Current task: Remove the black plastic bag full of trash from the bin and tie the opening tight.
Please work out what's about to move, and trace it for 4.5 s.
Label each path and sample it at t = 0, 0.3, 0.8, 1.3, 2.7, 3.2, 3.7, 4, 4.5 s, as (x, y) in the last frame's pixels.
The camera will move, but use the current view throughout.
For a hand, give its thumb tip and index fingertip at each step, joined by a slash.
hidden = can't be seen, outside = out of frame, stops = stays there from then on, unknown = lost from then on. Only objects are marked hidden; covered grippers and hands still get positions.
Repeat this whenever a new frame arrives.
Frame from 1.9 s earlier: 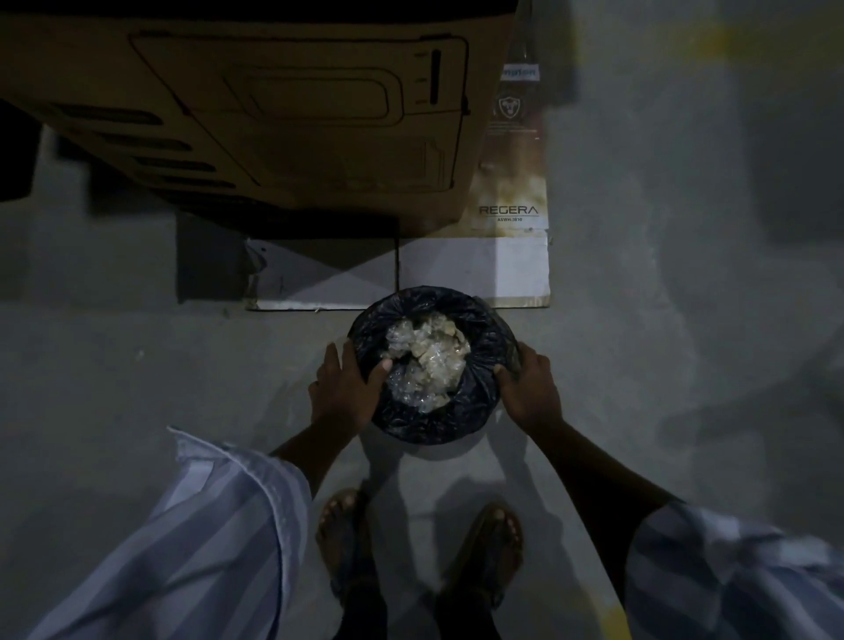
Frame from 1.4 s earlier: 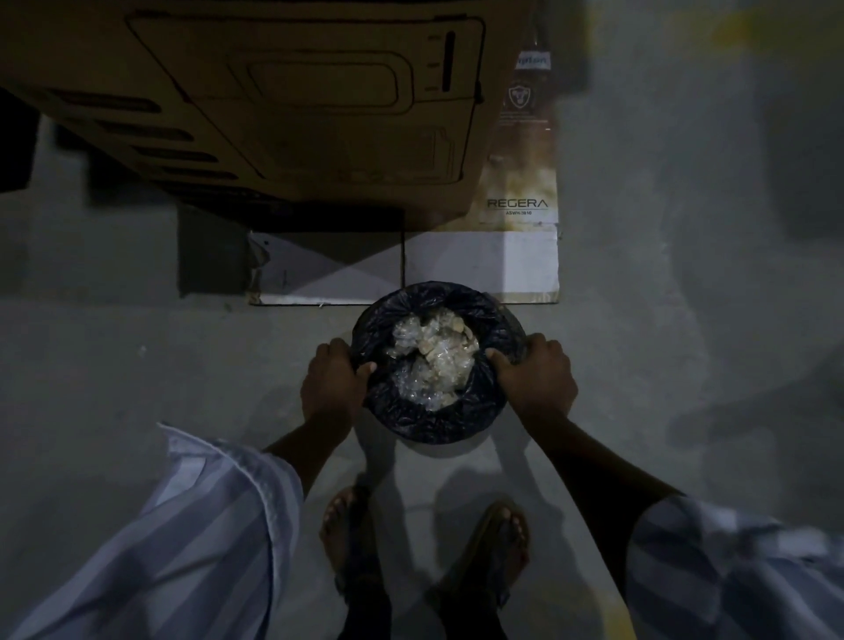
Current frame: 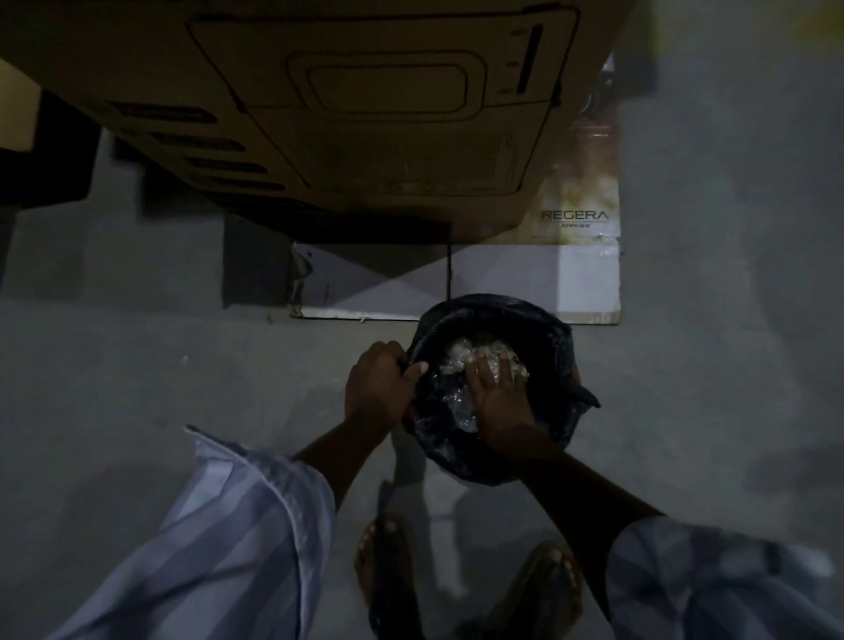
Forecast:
black plastic bag full of trash: (491, 385) (494, 384) (491, 388) (489, 387) (487, 412) (481, 416) (484, 391) (487, 394) (488, 399)
left hand: (423, 362)/(403, 369) (418, 327)/(382, 339) (411, 330)/(415, 364) (404, 337)/(400, 340) (402, 414)/(384, 392) (383, 371)/(374, 380) (412, 395)/(395, 395) (412, 432)/(403, 414) (407, 435)/(397, 416)
right hand: (471, 420)/(473, 356) (505, 376)/(500, 364) (493, 431)/(494, 424) (557, 336)/(606, 304) (613, 421)/(637, 401) (602, 380)/(596, 362) (585, 430)/(599, 411) (578, 418)/(565, 407) (594, 427)/(583, 418)

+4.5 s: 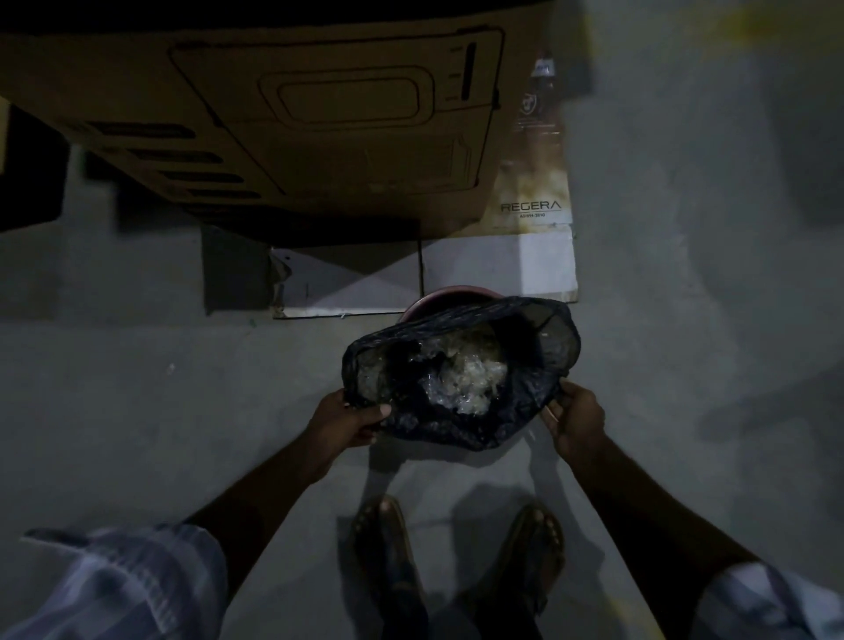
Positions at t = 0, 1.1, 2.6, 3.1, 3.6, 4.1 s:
black plastic bag full of trash: (462, 371) (468, 382) (459, 351) (452, 343) (476, 365) (463, 369)
left hand: (391, 407)/(381, 393) (412, 442)/(409, 423) (310, 336)/(316, 314) (427, 357)/(403, 327) (439, 401)/(444, 402) (405, 341)/(399, 338)
right hand: (556, 388)/(547, 381) (556, 430)/(544, 419) (605, 351)/(604, 340) (513, 373)/(529, 286) (533, 363)/(532, 357) (454, 424)/(449, 329)

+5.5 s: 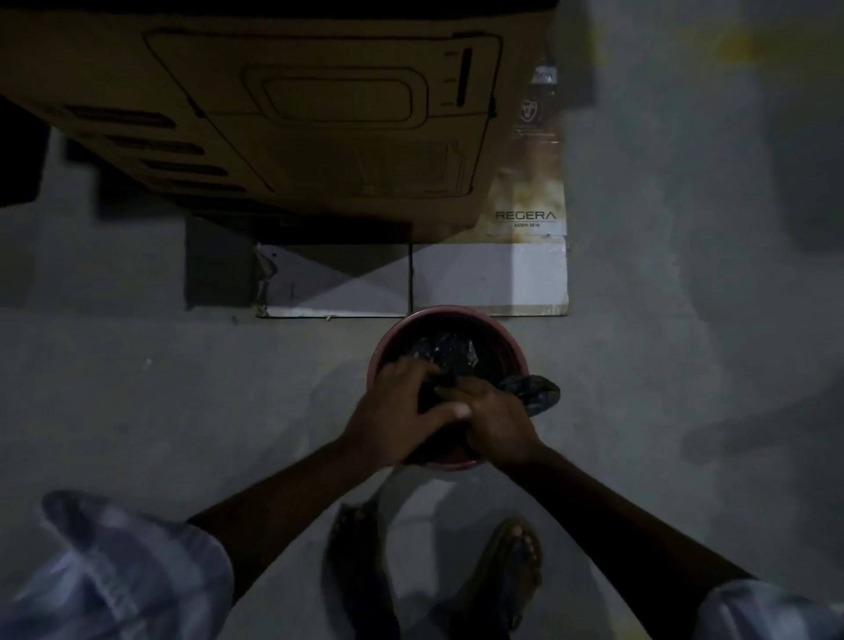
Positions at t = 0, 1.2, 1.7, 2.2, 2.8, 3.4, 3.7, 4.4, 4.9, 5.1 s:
black plastic bag full of trash: (455, 376) (453, 387) (448, 386) (448, 386) (459, 379) (454, 383) (454, 390) (450, 388) stops
left hand: (465, 406)/(441, 376) (412, 415)/(414, 332) (379, 387)/(373, 381) (401, 369)/(398, 372) (465, 363)/(474, 354) (451, 403)/(461, 390) (453, 408)/(460, 384) (458, 390)/(448, 373) (435, 392)/(435, 377) (435, 380)/(436, 370)
right hand: (456, 420)/(445, 394) (536, 385)/(530, 380) (530, 414)/(517, 396) (503, 424)/(504, 422) (440, 443)/(447, 451) (474, 374)/(471, 378) (466, 357)/(447, 360) (451, 357)/(450, 362) (448, 378)/(429, 364) (445, 396)/(426, 374)

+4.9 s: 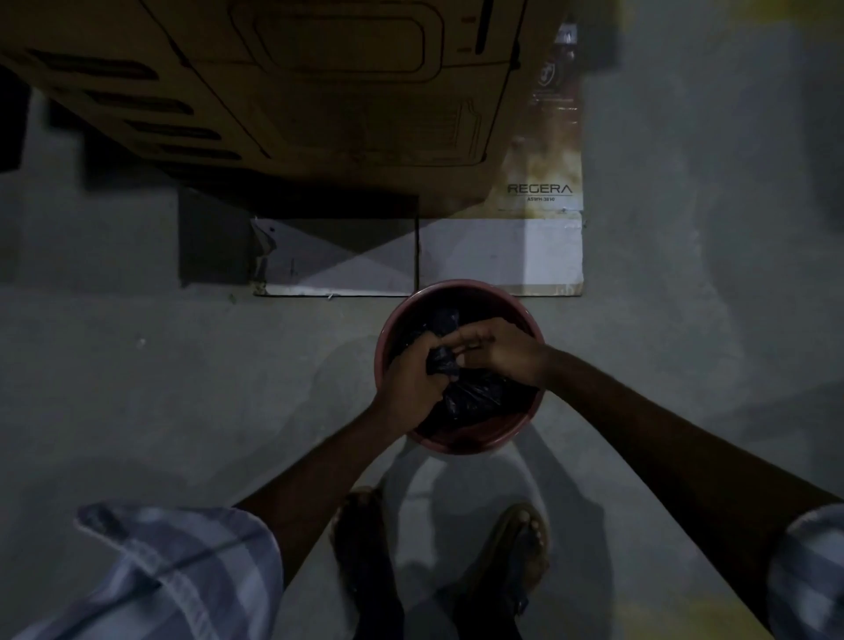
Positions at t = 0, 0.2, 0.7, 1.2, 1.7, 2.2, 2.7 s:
left hand: (445, 374)/(446, 359) (446, 361)/(447, 351) (446, 356)/(437, 351) (451, 342)/(443, 338) (449, 344)/(440, 341) (445, 347)/(439, 343) (435, 321)/(437, 326)
right hand: (460, 359)/(439, 344) (457, 378)/(437, 355) (471, 365)/(458, 369) (463, 360)/(464, 344) (467, 366)/(471, 296) (448, 343)/(465, 356) (477, 343)/(481, 358)

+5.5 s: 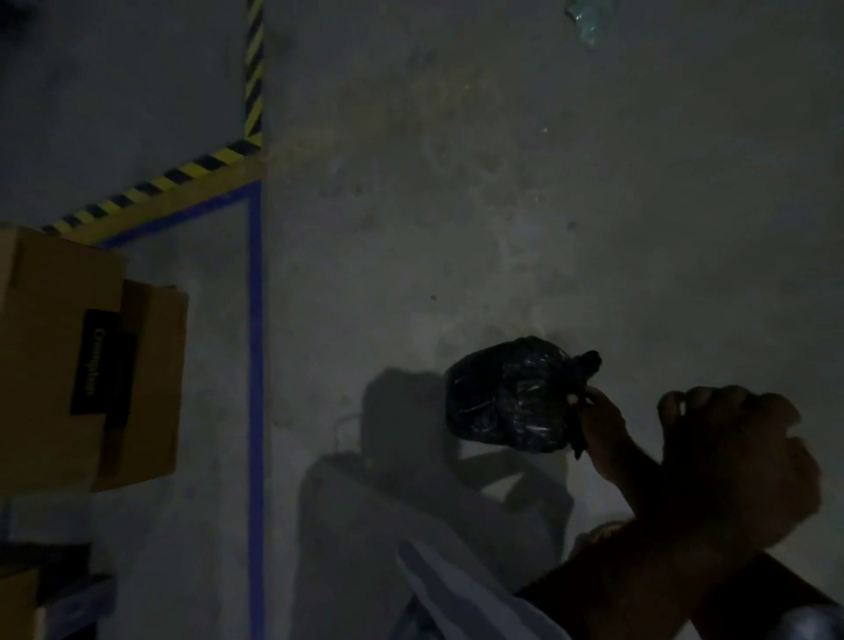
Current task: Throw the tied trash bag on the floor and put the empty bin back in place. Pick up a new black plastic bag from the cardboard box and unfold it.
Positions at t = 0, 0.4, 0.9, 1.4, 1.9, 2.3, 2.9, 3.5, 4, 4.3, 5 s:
black plastic bag full of trash: hidden (504, 371) (523, 373) (612, 455) hidden hidden hidden hidden hidden hidden hidden

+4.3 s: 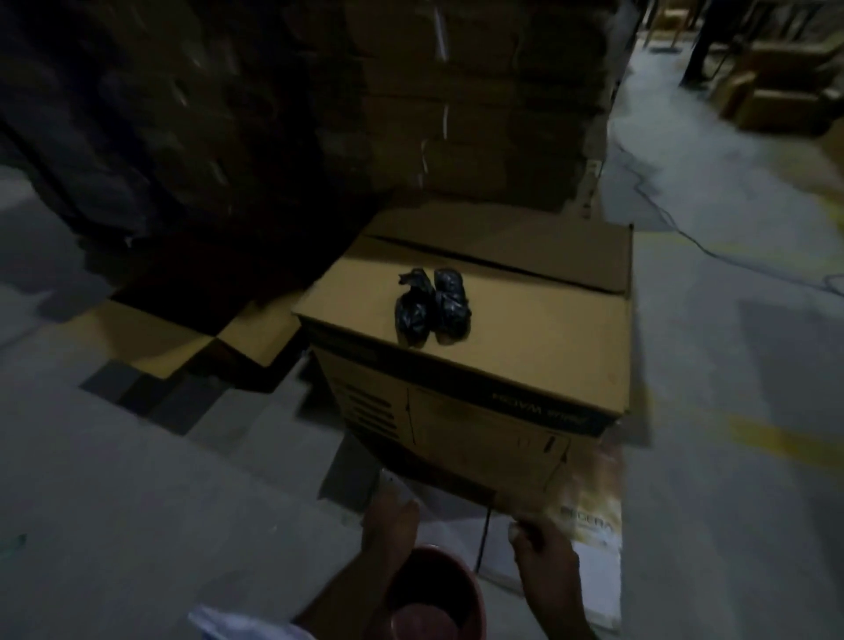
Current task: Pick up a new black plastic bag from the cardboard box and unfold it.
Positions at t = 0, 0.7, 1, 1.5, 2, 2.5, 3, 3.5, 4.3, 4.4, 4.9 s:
crumpled empty black plastic bag: (451, 305) (451, 305) (450, 298) (461, 312) (501, 306) (442, 415) (456, 482) (403, 511) (433, 513) (435, 508) (445, 499)
left hand: (414, 507)/(404, 500) (398, 322)/(389, 322) (408, 296)/(387, 294) (425, 323)/(418, 283) (415, 276)/(407, 269) (429, 383)/(431, 380) (420, 459)/(428, 452) (386, 479)/(380, 465) (419, 508)/(423, 478) (414, 505)/(423, 477) (414, 496)/(398, 467)
right hand: (514, 532)/(510, 519) (472, 296)/(475, 293) (443, 291)/(449, 280) (448, 304)/(467, 295) (478, 303)/(485, 295) (450, 398)/(445, 397) (497, 491)/(490, 475) (343, 545)/(406, 456) (424, 493)/(429, 483) (431, 494)/(436, 487) (450, 501)/(449, 483)

